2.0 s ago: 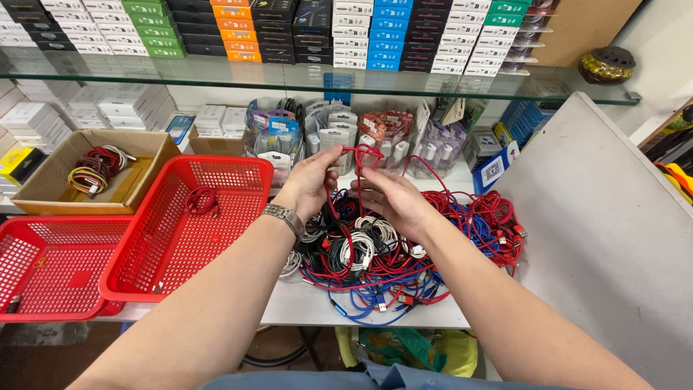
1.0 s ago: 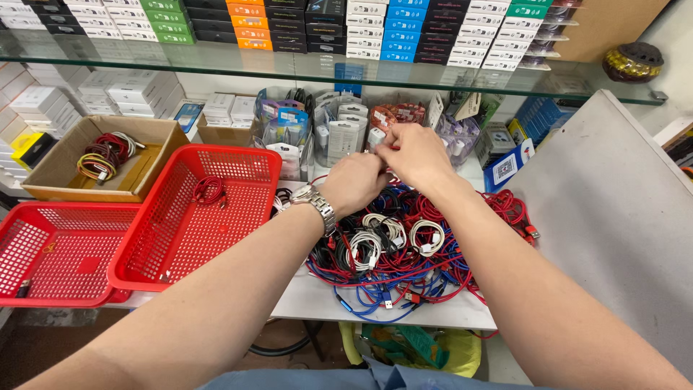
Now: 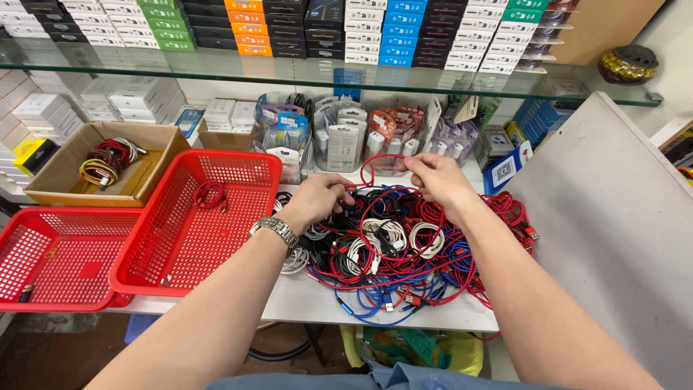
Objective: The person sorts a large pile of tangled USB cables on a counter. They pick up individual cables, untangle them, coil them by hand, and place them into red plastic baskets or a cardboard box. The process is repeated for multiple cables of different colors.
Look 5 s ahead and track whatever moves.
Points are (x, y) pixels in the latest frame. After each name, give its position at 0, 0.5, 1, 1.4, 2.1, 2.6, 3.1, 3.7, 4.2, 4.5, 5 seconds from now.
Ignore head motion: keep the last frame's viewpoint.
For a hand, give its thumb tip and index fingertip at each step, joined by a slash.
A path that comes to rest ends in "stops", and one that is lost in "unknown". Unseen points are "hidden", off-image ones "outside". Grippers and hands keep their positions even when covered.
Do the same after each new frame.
red USB cable: (374, 168) (373, 159) (364, 145) (341, 136) (363, 148) (358, 111) (371, 169) (371, 166) (354, 139) (353, 131) (328, 163)
left hand: (344, 186)/(354, 186) (302, 160)/(309, 152) (321, 141)/(329, 157) (324, 143)/(333, 156) (350, 150)/(355, 159) (292, 125)/(307, 142) (344, 180)/(348, 195) (344, 172)/(349, 181) (323, 125)/(334, 135) (319, 135)/(328, 150) (340, 115)/(353, 115)
right hand: (406, 161)/(398, 171) (432, 162)/(426, 173) (472, 117)/(455, 119) (346, 150)/(341, 135) (386, 154)/(373, 162) (440, 119)/(427, 139) (406, 164)/(404, 167) (398, 157)/(396, 144) (394, 158)/(396, 157) (424, 140)/(420, 141) (348, 206)/(344, 208)

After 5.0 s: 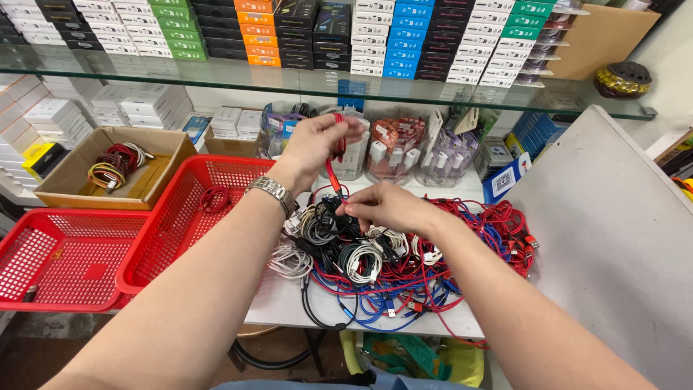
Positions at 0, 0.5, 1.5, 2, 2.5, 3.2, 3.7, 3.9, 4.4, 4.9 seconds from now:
red USB cable: (335, 168) (358, 160) (349, 141) (340, 193) (303, 135) (298, 124) (317, 144) (286, 125) (347, 177) (337, 190)
left hand: (347, 122)/(360, 123) (342, 125)/(356, 128) (307, 151)/(295, 152) (341, 165)/(322, 171) (307, 128)/(316, 136) (284, 92)/(301, 91) (296, 112)/(296, 124) (270, 93)/(283, 91) (347, 147)/(341, 167) (340, 171)/(339, 188)
right hand: (354, 210)/(349, 212) (386, 174)/(381, 179) (438, 133)/(424, 130) (390, 156)/(385, 125) (339, 189)/(330, 187) (334, 190)/(322, 193) (382, 159)/(369, 170) (353, 178)/(340, 191) (389, 157)/(384, 164) (348, 183)/(348, 184)

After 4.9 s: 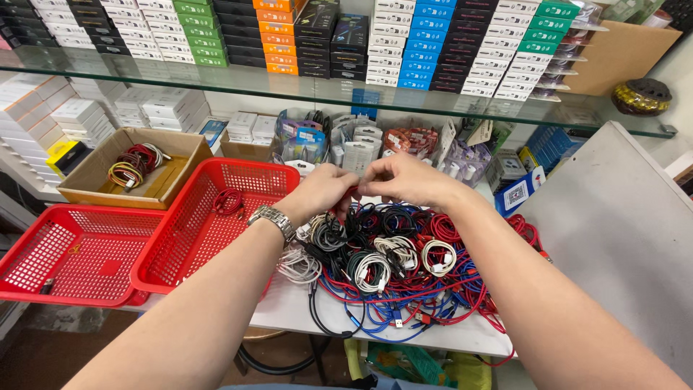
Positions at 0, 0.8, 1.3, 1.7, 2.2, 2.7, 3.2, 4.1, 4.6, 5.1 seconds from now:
red USB cable: (349, 197) (355, 184) (359, 177) (363, 172) (371, 179) (358, 174) (375, 171) (365, 182) (288, 190) (225, 189)
left hand: (353, 179)/(350, 196) (354, 163)/(358, 175) (351, 179)/(356, 178) (353, 169)/(357, 168) (362, 178)/(370, 175) (344, 177)/(335, 172) (365, 172)/(374, 172) (350, 181)/(355, 177) (267, 189)/(271, 183) (203, 197)/(209, 193)
right hand: (360, 191)/(360, 192) (371, 163)/(366, 164) (378, 176)/(374, 172) (387, 175)/(379, 170) (370, 183)/(363, 185) (364, 203)/(379, 174) (396, 176)/(390, 173) (374, 184)/(374, 172) (302, 184)/(302, 178) (244, 189)/(247, 184)

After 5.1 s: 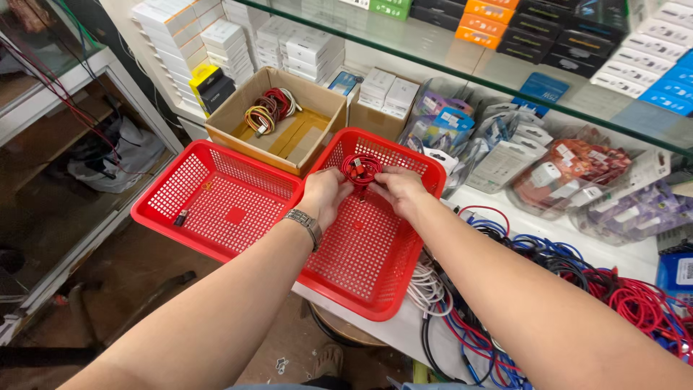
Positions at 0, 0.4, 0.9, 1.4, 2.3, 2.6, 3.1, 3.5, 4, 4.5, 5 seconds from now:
red USB cable: (361, 170) (357, 175) (357, 185) stops
white USB cable: (614, 356) (614, 356) (614, 356) (614, 356) (678, 326) outside outside outside outside (598, 233) outside
left hand: (340, 175)/(345, 171) (346, 190)/(351, 179) (401, 182)/(408, 186) (576, 243)/(584, 250) (623, 280)/(620, 291) (590, 198)/(589, 219) (681, 270)/(675, 268) outside (670, 308)/(651, 307) (554, 186)/(573, 195) (631, 220)/(643, 230)
right hand: (378, 174)/(379, 167) (374, 174)/(378, 166) (410, 180)/(401, 176) (603, 252)/(589, 241) outside outside outside outside outside outside outside

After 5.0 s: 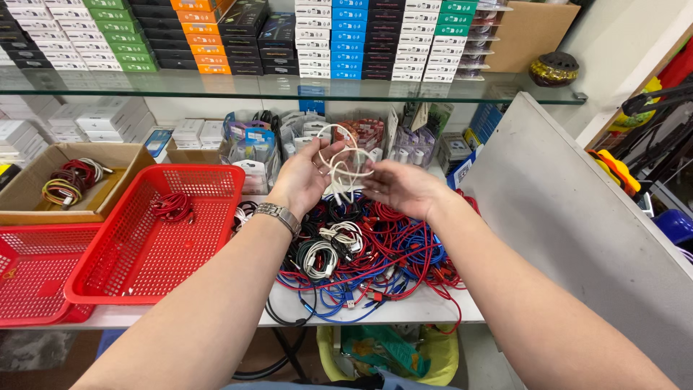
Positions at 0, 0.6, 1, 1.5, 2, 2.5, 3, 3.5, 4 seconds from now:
white USB cable: (343, 163) (370, 176) (394, 191) (373, 156) (384, 156) (368, 167) (397, 193) (340, 178) (340, 190)
left hand: (314, 140)/(326, 143) (303, 150)/(310, 163) (323, 171)/(334, 177) (359, 147)/(371, 156) (320, 199)/(317, 198) (295, 168)/(294, 167) (393, 202)/(389, 198) (300, 138)/(306, 137) (271, 175)/(279, 174)
right hand: (377, 159)/(374, 162) (449, 145)/(443, 141) (494, 138)/(483, 128) (412, 136)/(403, 138) (426, 140)/(432, 136) (441, 159)/(437, 163) (399, 143)/(387, 144) (372, 196)/(372, 188) (453, 158)/(443, 157)

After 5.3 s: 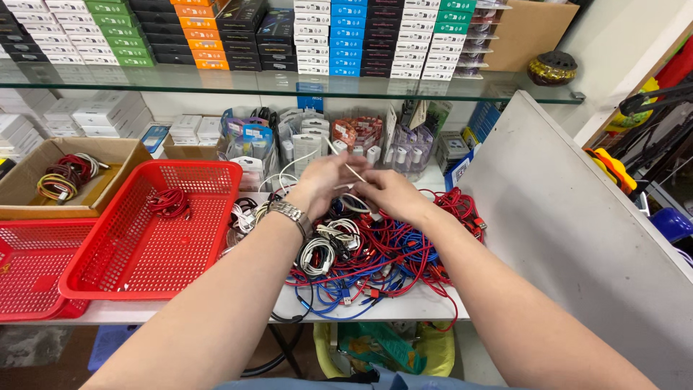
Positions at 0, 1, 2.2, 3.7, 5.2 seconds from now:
white USB cable: (344, 173) (336, 172) (385, 146) (343, 184) (351, 186)
left hand: (348, 146)/(365, 155) (293, 146)/(304, 148) (331, 154)/(340, 167) (321, 102)/(327, 106) (331, 135)/(345, 143)
right hand: (358, 184)/(358, 195) (389, 186)/(378, 195) (459, 131)/(461, 120) (342, 202)/(347, 200) (387, 175)/(376, 186)

